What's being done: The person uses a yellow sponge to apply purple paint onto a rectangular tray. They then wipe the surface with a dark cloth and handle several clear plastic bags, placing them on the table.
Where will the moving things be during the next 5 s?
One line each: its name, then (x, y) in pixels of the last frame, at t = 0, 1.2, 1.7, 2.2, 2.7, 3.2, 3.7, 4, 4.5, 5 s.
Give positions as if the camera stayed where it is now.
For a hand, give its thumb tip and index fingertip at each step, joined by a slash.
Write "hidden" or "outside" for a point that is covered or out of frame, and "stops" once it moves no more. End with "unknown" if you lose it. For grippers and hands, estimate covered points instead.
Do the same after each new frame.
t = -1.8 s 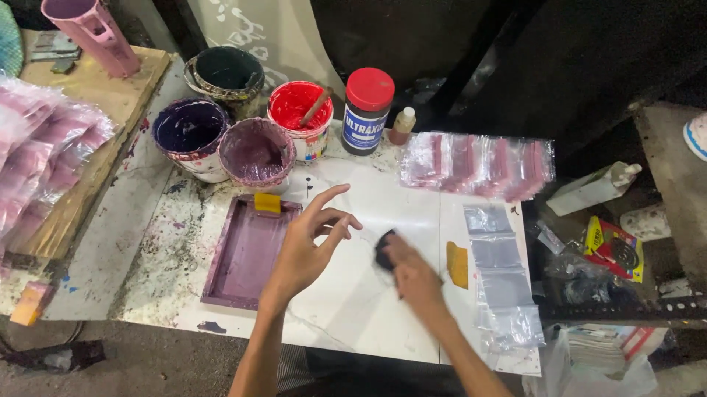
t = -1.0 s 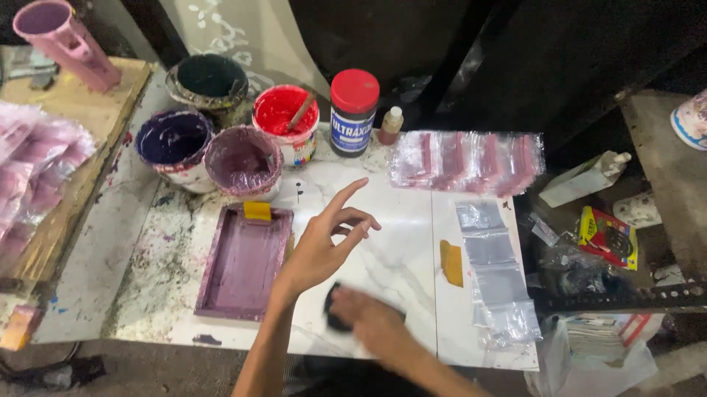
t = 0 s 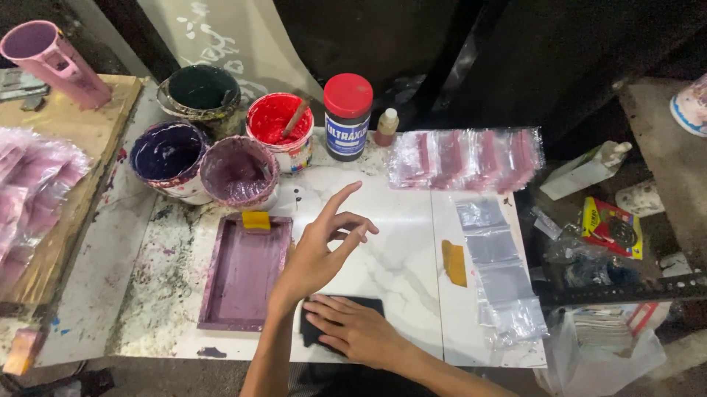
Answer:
black cloth with floral print: (340, 320) (360, 294) (341, 296) (362, 257) (374, 239) (417, 250) (365, 254) (353, 248) (339, 184) (342, 187)
left hand: (364, 229)/(360, 184) (337, 215)/(341, 186) (353, 216)/(356, 191) (356, 216)/(361, 193) (339, 218)/(347, 193) (360, 223)/(370, 207) (331, 244)/(347, 230) (362, 264)/(354, 239) (350, 193)/(337, 173) (378, 223)/(374, 201)
right hand: (319, 338)/(306, 315) (338, 311)/(322, 282) (318, 311)/(310, 285) (326, 257)/(319, 245) (350, 246)/(350, 217) (404, 252)/(407, 224) (339, 267)/(332, 243) (375, 278)/(379, 257) (405, 276)/(400, 261) (481, 223)/(482, 215)

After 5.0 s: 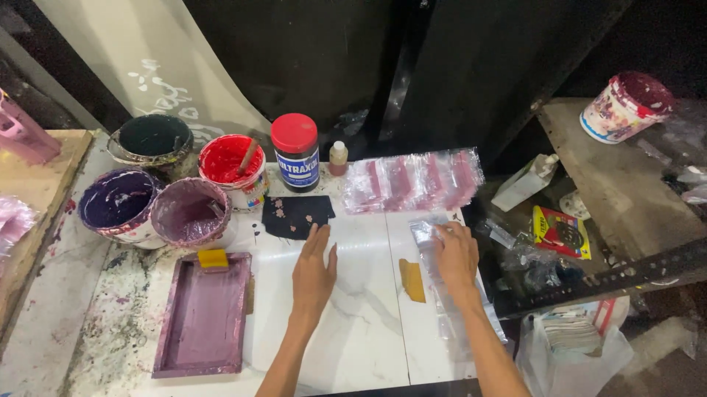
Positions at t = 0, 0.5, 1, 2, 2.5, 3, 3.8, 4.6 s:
left hand: (333, 248)/(328, 227) (340, 253)/(335, 230) (343, 254)/(338, 230) (434, 241)/(424, 218) (436, 237)/(421, 220) (425, 236)/(417, 219) (437, 237)/(440, 232) (406, 207)/(404, 203)
right hand: (435, 239)/(435, 230) (432, 238)/(438, 233) (438, 237)/(438, 237) (441, 237)/(442, 238) (448, 241)/(444, 240) (468, 235)/(468, 231) (448, 253)/(480, 224) (458, 305)/(458, 297)

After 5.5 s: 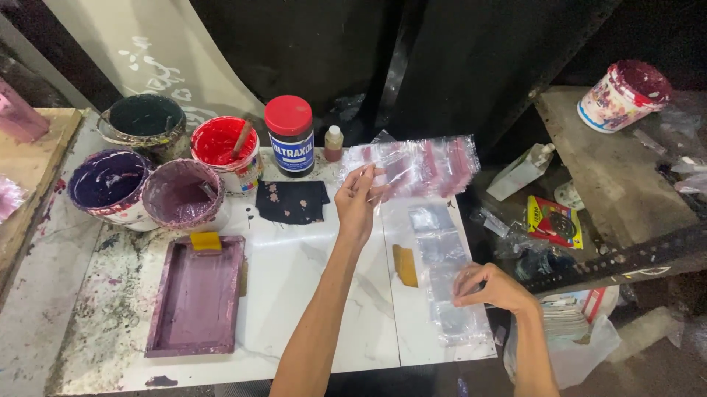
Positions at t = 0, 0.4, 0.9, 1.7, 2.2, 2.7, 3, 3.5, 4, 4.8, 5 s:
strip of clear plastic bags: (392, 193) (393, 195) (377, 197) (317, 237) (325, 259) (323, 265) (321, 263) (321, 268) (318, 270) stops
left hand: (369, 169)/(372, 165) (371, 171)/(375, 166) (358, 177)/(362, 172) (255, 214)/(251, 207) (269, 264)/(264, 256) (265, 278)/(268, 273) (265, 272)/(265, 264) (253, 282)/(254, 272) (251, 283)/(255, 282) (250, 293)/(255, 291) (253, 292)/(259, 293)
right hand: (453, 309)/(453, 300) (451, 283)/(449, 285) (450, 266)/(461, 234) (372, 250)/(371, 239) (380, 259)/(384, 246) (380, 259)/(374, 249) (383, 256)/(376, 250) (378, 263)/(371, 251) (377, 266)/(371, 255) (385, 266)/(380, 257) (385, 267)/(379, 258)

